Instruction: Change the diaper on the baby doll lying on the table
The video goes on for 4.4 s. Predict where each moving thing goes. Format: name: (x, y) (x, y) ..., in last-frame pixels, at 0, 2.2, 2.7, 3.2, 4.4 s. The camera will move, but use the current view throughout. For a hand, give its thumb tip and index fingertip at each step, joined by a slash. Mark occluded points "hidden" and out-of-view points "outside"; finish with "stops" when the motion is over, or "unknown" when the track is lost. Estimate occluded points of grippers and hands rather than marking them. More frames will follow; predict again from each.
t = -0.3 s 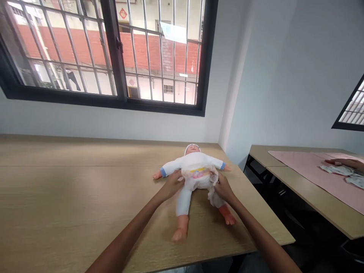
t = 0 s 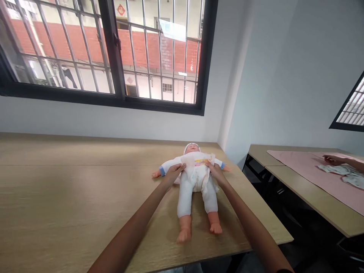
left hand: (188, 164)/(186, 171) (187, 173)/(187, 169) (191, 178)/(192, 175) (198, 178)/(201, 174) (214, 178)/(214, 175)

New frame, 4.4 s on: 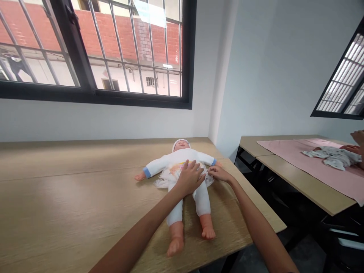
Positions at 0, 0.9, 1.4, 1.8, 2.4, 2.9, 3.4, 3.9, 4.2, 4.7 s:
left hand: (205, 175)/(205, 172) (210, 182)/(209, 177) (211, 183)/(207, 171) (213, 183)/(207, 172) (211, 183)/(208, 175) (212, 183)/(209, 173) (211, 182)/(208, 173) (211, 182)/(209, 169) (210, 180)/(209, 167) (209, 178)/(209, 168)

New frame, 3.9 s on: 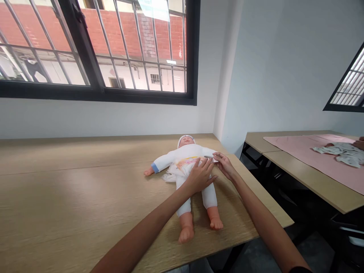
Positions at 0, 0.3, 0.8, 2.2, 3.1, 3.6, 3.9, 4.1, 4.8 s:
left hand: (217, 176)/(215, 164) (216, 174)/(215, 162) (215, 173)/(215, 163) (217, 175)/(212, 171) (217, 175)/(208, 158) (217, 174)/(211, 157) (172, 164)/(171, 167) unknown
right hand: (215, 157)/(215, 155) (217, 158)/(216, 153) (217, 157)/(217, 153) (204, 151)/(207, 151) (217, 157)/(217, 160) stops

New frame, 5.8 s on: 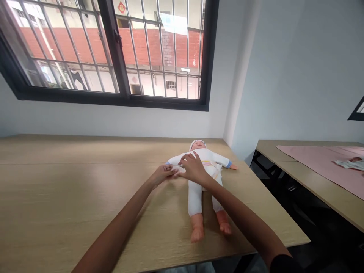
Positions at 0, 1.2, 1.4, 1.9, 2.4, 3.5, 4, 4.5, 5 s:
left hand: (178, 170)/(177, 172) (179, 171)/(181, 167) (187, 167)/(189, 163) (199, 167)/(205, 161) (200, 167)/(199, 163) (199, 166)/(198, 165) (173, 164)/(173, 162) (166, 175)/(165, 172) (165, 172)/(165, 167)
right hand: (175, 172)/(179, 167) (194, 175)/(192, 165) (194, 178)/(192, 161) (192, 180)/(193, 159) (220, 158)/(218, 159) (238, 162)/(236, 161) (238, 167)/(236, 163) stops

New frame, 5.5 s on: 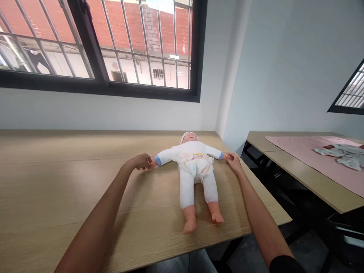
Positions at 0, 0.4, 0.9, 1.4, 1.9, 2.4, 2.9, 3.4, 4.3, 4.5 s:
left hand: (154, 169)/(151, 167) (154, 167)/(151, 166) (145, 167)/(148, 166) (153, 170)/(153, 167) (154, 168)/(154, 166) (150, 163)/(151, 162) stops

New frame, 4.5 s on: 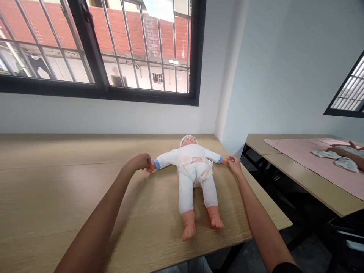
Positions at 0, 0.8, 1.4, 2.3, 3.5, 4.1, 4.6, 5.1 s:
right hand: (228, 160)/(227, 158) (228, 159)/(228, 158) (228, 158)/(228, 157) (231, 155)/(230, 157) stops

